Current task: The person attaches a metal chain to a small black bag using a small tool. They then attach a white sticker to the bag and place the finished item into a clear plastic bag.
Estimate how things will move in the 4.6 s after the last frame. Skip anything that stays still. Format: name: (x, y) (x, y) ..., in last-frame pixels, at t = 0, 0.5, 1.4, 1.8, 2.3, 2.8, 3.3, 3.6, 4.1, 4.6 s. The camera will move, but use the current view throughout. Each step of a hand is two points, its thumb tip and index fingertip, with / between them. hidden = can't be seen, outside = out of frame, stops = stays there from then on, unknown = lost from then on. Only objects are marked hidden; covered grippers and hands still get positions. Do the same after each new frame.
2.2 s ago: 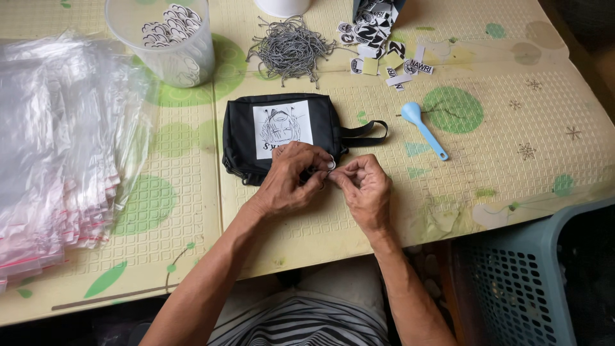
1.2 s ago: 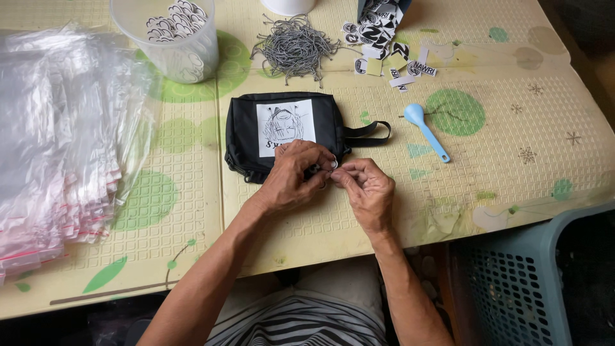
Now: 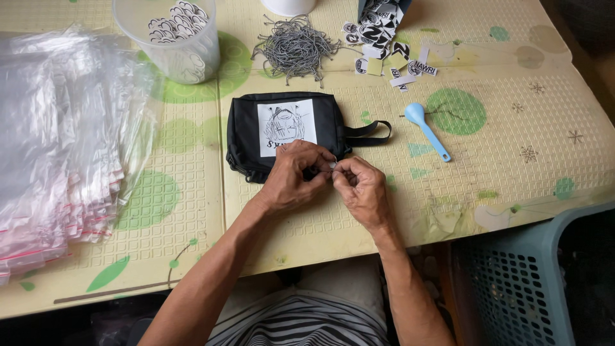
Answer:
skull-and-crossbones paper tag: (328, 170) (329, 169) (330, 169) (329, 169) (329, 170) (330, 170) (325, 174) (324, 173) (317, 158) (317, 161)
thin gray tag string: (332, 169) (339, 173) (333, 171) (333, 170) (343, 173) (340, 174) hidden hidden hidden (328, 186)
left hand: (330, 176)/(329, 175) (327, 173)/(327, 173) (329, 173)/(330, 174) (328, 172)/(329, 174) (327, 174)/(326, 173) (324, 164)/(323, 165) (334, 191)/(333, 168) (327, 186)/(333, 169) (322, 179)/(327, 171) (326, 175)/(323, 171)
right hand: (337, 172)/(335, 174) (347, 171)/(349, 162) (334, 173)/(336, 171) (336, 171)/(334, 174) (355, 169)/(357, 158) (348, 171)/(344, 162) (339, 168)/(335, 172) (339, 168)/(336, 171) (331, 168)/(327, 170) (338, 174)/(338, 169)

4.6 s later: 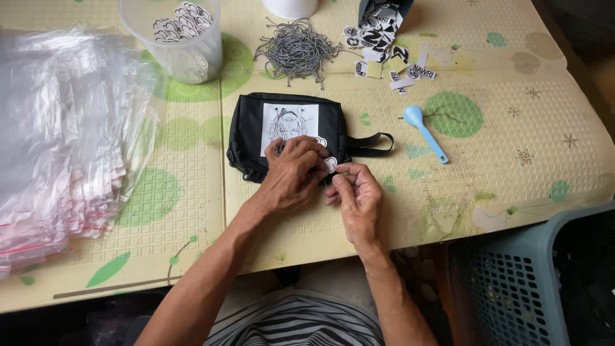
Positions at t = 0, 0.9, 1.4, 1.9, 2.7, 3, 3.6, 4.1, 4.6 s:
thin gray tag string: (328, 185) (326, 192) (322, 179) (324, 172) (323, 169) (323, 169) (323, 176) (324, 173) (326, 171)
right hand: (338, 173)/(338, 168) (338, 180)/(329, 183) (326, 179)/(324, 184) (329, 172)/(325, 171) stops

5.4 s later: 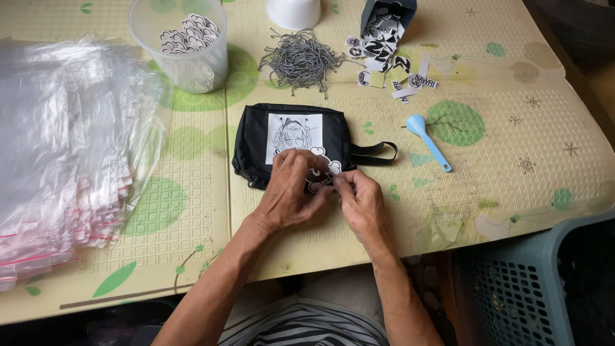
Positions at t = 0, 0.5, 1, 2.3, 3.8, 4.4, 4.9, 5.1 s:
black pouch with white printed patch: (293, 147) (293, 148) (292, 147) (284, 159) stops
skull-and-crossbones paper tag: (318, 170) (318, 170) (318, 165) (308, 178) stops
white NAWRI sticker: (424, 82) (424, 82) (424, 82) (424, 82) (313, 98) (257, 126) (256, 121) (257, 119)
left hand: (331, 186)/(323, 169) (318, 180)/(318, 173) (307, 168)/(313, 155) (248, 180)/(239, 171) (295, 116)/(292, 114) (252, 117)/(253, 107) (248, 118)/(247, 116) (248, 119)/(247, 117)
right hand: (341, 179)/(334, 181) (340, 180)/(334, 181) (334, 185)/(332, 185) (337, 166)/(339, 156) (326, 92)/(321, 72) (267, 135)/(265, 122) (270, 124)/(272, 120) (272, 122)/(271, 119)

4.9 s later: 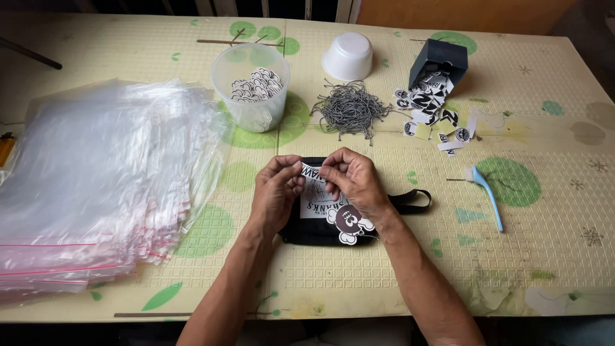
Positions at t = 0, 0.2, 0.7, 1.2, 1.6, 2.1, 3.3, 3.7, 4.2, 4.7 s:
black pouch with white printed patch: (329, 202) (329, 202) (329, 202) (325, 204) (321, 212) (356, 211) (371, 239) (364, 246) (360, 235) (351, 219)
skull-and-crossbones paper tag: (349, 219) (349, 219) (349, 219) (349, 219) (349, 219) (349, 219) (349, 219) (396, 268) (389, 259) (367, 242)
thin gray tag string: (366, 235) (366, 235) (366, 235) (366, 235) (366, 235) (366, 235) (366, 235) (416, 274) (410, 267) (386, 253)
white NAWRI sticker: (312, 173) (314, 172) (315, 195) (312, 221) (312, 221) (312, 221) (312, 221) (354, 255) (355, 243) (343, 225)
clear plastic zip bag: hidden hidden hidden hidden hidden (56, 209) (248, 211) (256, 206) (259, 203) (254, 206)
left hand: (300, 163)/(299, 160) (300, 164)/(299, 161) (294, 176)/(295, 170) (297, 195)/(291, 187) (290, 197)/(281, 184) (35, 226)/(58, 226) (286, 189)/(279, 189) (295, 193)/(290, 191) (304, 197)/(299, 202) (315, 195)/(308, 197)
right hand: (320, 171)/(322, 167) (323, 169)/(322, 166) (334, 183)/(329, 183) (357, 182)/(360, 174) (362, 199)/(365, 179) (397, 207)/(404, 190) (418, 226)/(419, 203) (404, 223)/(405, 204) (408, 218)/(411, 197) (394, 204)/(399, 187)

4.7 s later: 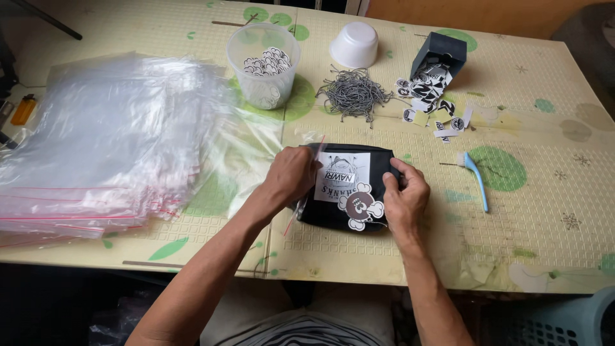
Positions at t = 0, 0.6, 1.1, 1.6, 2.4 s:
black pouch with white printed patch: (347, 186) (337, 188) (331, 194) (310, 189) (339, 191)
skull-and-crossbones paper tag: (360, 206) (351, 211) (346, 216) (316, 209) (349, 215)
thin gray tag string: (378, 224) (367, 230) (361, 235) (329, 229) (366, 236)
white NAWRI sticker: (340, 177) (332, 179) (331, 182) (306, 176) (337, 184)
clear plastic zip bag: (258, 171) (257, 164) (259, 163) (244, 154) (263, 178)
left hand: (315, 165)/(308, 167) (314, 170)/(309, 173) (322, 140)/(321, 145) (315, 126)/(310, 113) (317, 234)/(317, 231)
right hand: (388, 175)/(393, 159) (382, 189)/(389, 166) (378, 193)/(387, 175) (349, 192)/(358, 174) (385, 197)/(392, 183)

